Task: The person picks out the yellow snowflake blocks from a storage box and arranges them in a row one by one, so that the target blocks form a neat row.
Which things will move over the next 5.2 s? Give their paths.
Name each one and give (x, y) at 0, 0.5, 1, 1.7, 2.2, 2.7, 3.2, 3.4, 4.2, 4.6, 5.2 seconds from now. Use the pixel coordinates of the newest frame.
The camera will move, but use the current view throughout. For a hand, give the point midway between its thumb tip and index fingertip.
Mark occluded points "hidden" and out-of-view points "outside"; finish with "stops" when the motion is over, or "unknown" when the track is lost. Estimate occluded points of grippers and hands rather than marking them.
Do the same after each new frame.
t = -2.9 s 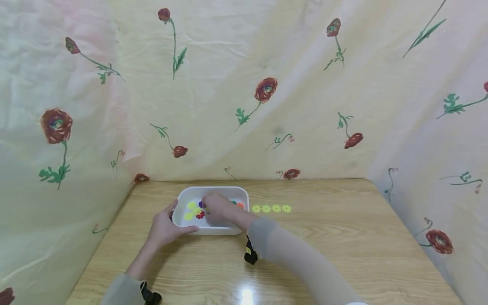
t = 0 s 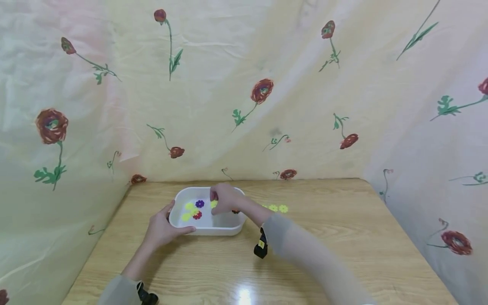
yellow snowflake block: (214, 204) (235, 188) (257, 185) (277, 191) (287, 196) (290, 202) (292, 206) (292, 207) stops
right hand: (221, 207) (243, 191) (265, 188) (285, 193) (294, 198) (299, 204) (300, 209) (300, 210) (302, 211) (302, 211) (293, 200)

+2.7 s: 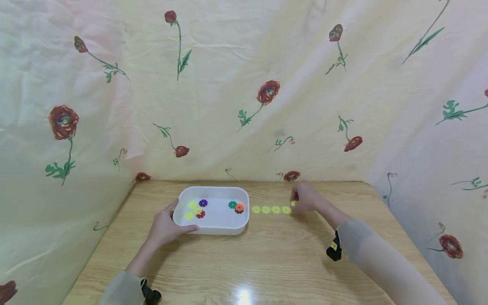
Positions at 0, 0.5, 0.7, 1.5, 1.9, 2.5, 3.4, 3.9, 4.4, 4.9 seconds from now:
right hand: (302, 206) (303, 210) (303, 211) (305, 212) (305, 212) (296, 201) (260, 184) (239, 184) (221, 193) (206, 207)

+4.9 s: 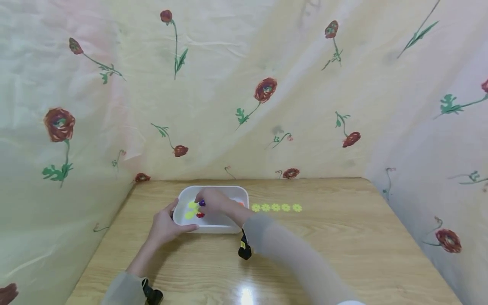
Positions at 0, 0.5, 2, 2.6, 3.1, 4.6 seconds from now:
yellow snowflake block: (196, 210) (196, 210) (199, 213) (234, 186) (276, 187) (308, 204)
right hand: (206, 206) (204, 211) (206, 216) (239, 188) (282, 189) (315, 207)

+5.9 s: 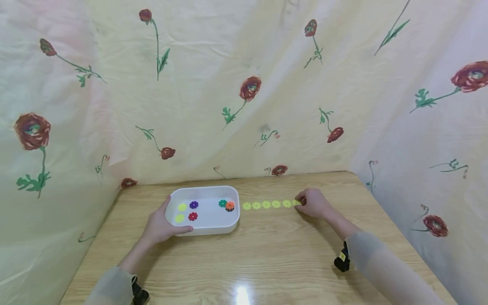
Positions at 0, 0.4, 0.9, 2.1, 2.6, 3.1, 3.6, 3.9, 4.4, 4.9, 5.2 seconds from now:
yellow snowflake block: (180, 219) (180, 219) (180, 219) (180, 219) (180, 219) (180, 219) (180, 219) (179, 218) (180, 221) (182, 215) (194, 201)
right hand: (303, 204) (301, 194) (278, 182) (225, 186) (206, 196) (193, 208) (187, 219) (185, 223) (187, 225) (190, 219) (199, 205)

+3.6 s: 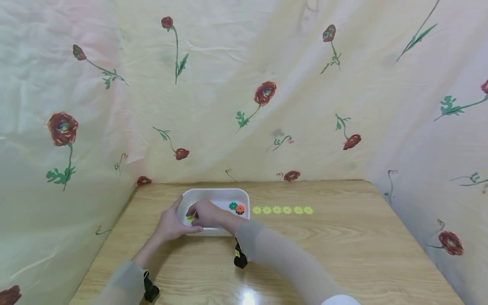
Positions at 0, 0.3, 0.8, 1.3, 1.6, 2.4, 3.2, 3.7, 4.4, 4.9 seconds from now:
yellow snowflake block: (191, 219) (190, 218) (191, 221) (193, 215) (205, 202) (257, 182) (290, 186) (304, 192) (317, 202) (317, 207)
right hand: (198, 220) (196, 223) (198, 225) (201, 219) (210, 206) (262, 185) (294, 188) (309, 193) (323, 204) (325, 210)

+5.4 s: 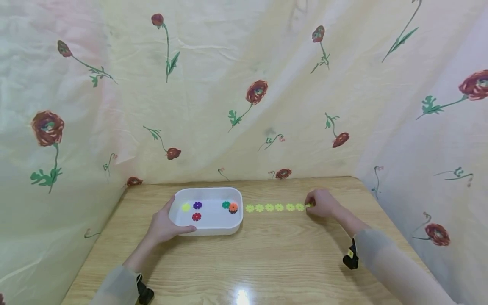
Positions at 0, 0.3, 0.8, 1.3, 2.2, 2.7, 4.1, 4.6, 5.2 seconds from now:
right hand: (316, 208) (316, 208) (315, 206) (305, 193) (280, 189) (268, 188) (241, 191) (231, 193) (216, 199)

